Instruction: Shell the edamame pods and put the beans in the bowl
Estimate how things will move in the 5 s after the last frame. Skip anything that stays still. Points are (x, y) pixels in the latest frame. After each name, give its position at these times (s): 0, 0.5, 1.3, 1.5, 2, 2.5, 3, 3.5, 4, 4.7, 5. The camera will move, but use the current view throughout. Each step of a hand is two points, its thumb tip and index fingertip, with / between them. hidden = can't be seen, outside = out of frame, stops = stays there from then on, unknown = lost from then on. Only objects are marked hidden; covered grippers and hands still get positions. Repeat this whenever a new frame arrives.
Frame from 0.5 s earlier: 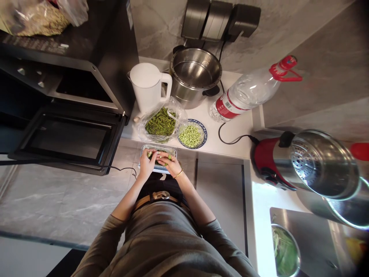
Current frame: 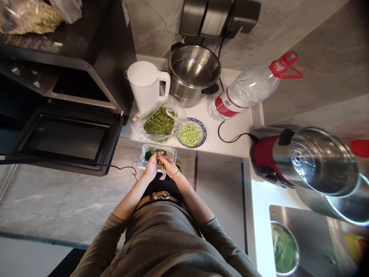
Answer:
green edamame pod: hidden hidden (170, 156) (171, 157) (170, 158) (171, 159) (165, 157) (166, 159) (167, 162) (163, 159) (164, 158)
left hand: (155, 152)/(163, 154) (161, 156)/(161, 154) (161, 158)/(158, 160) (162, 158)/(159, 160) (161, 157)/(158, 158) (158, 155)/(159, 154) (165, 160)/(165, 160) (165, 158)/(164, 166) (166, 164)/(160, 171) (162, 160)/(162, 166) (162, 157)/(160, 167)
right hand: (159, 156)/(158, 160) (163, 152)/(164, 158) (161, 154)/(161, 160) (162, 155)/(163, 161) (161, 158)/(161, 159) (172, 153)/(166, 151) (167, 152)/(168, 162) (166, 153)/(166, 163) stops

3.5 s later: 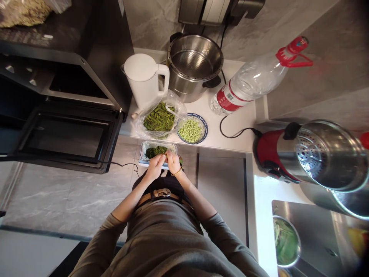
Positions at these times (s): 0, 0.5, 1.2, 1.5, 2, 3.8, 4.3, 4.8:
left hand: (165, 155)/(164, 163) (166, 161)/(161, 168) (163, 157)/(162, 163) (162, 154)/(160, 164) (160, 148)/(155, 159) (157, 152)/(158, 151) (155, 115)/(156, 113) (156, 113)/(155, 111)
right hand: (166, 150)/(167, 160) (168, 148)/(167, 157) (165, 151)/(165, 159) (167, 150)/(165, 157) (161, 154)/(164, 158) (193, 131)/(191, 124) (186, 132)/(188, 130) (174, 134)/(173, 134)

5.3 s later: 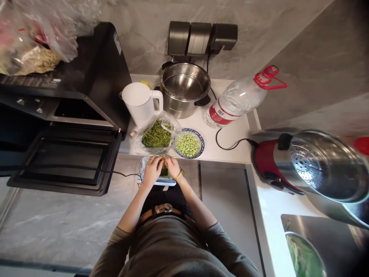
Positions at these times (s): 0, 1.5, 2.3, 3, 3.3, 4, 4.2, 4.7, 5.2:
green edamame pod: (164, 159) (160, 173) (162, 170) (156, 170) (149, 170) hidden hidden hidden hidden
green edamame pod: hidden hidden hidden hidden hidden hidden hidden (148, 146) (163, 166)
left hand: (162, 161)/(163, 159) (158, 173)/(157, 177) (161, 169)/(160, 177) (156, 167)/(156, 171) (152, 166)/(154, 169) (150, 146)/(152, 143) (142, 138)/(143, 136) (153, 144)/(153, 142) (162, 168)/(161, 171)

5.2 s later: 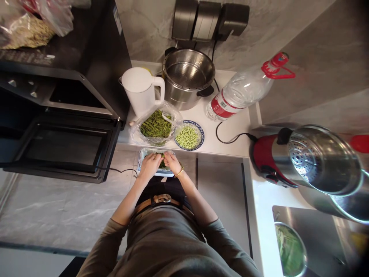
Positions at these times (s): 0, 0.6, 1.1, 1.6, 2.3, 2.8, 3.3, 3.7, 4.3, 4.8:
green edamame pod: hidden hidden hidden hidden hidden hidden hidden hidden (166, 146) (165, 155)
left hand: (162, 158)/(161, 160) (160, 157)/(158, 165) (158, 158)/(158, 165) (161, 161)/(161, 167) (160, 161)/(159, 169) (158, 161)/(154, 168) (155, 150)/(157, 149) (155, 126)/(156, 124) (164, 146)/(165, 146) (163, 159)/(164, 163)
right hand: (163, 151)/(167, 159) (162, 157)/(161, 162) (159, 158)/(164, 165) (162, 159)/(164, 164) (162, 164)/(164, 165) (160, 159)/(160, 165) (181, 142)/(181, 135) (174, 147)/(171, 143) (168, 141)/(168, 153) (166, 151)/(169, 162)

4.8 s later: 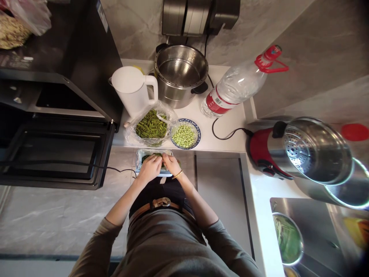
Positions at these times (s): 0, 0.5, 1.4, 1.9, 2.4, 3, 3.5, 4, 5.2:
green edamame pod: (162, 156) (163, 164) (162, 159) (159, 158) (155, 158) (156, 159) hidden hidden hidden
left hand: (160, 160)/(161, 165) (164, 168)/(161, 176) (161, 162)/(160, 163) (157, 158)/(160, 165) (153, 156)/(159, 161) (154, 159)/(152, 164) (149, 150)/(150, 150) unknown
right hand: (163, 152)/(166, 163) (162, 164)/(167, 173) (165, 155)/(155, 158) (161, 156)/(152, 156) (157, 161)/(153, 158) (158, 160)/(158, 157) (163, 155)/(163, 153) (166, 152)/(166, 155) (160, 156)/(159, 158)

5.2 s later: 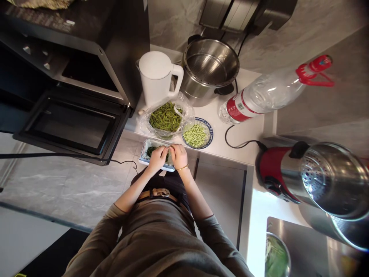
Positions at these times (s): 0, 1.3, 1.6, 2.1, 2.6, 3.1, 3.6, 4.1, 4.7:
green edamame pod: (169, 148) (166, 151) (166, 152) (167, 152) (170, 148) (168, 149) (168, 149) (168, 150) (160, 147)
left hand: (168, 147)/(166, 154) (164, 150)/(160, 157) (165, 150)/(161, 156) (166, 155)/(165, 159) (171, 150)/(170, 152) (167, 149)/(168, 154) (165, 149)/(166, 151) (166, 150)/(165, 153) (165, 147)/(163, 149)
right hand: (169, 147)/(168, 149) (170, 147)/(170, 149) (169, 148)/(167, 157) (168, 148)/(169, 157) (171, 145)/(171, 153) (169, 148)/(170, 155) (167, 150)/(167, 153) (166, 153)/(166, 152) (178, 144)/(175, 148)

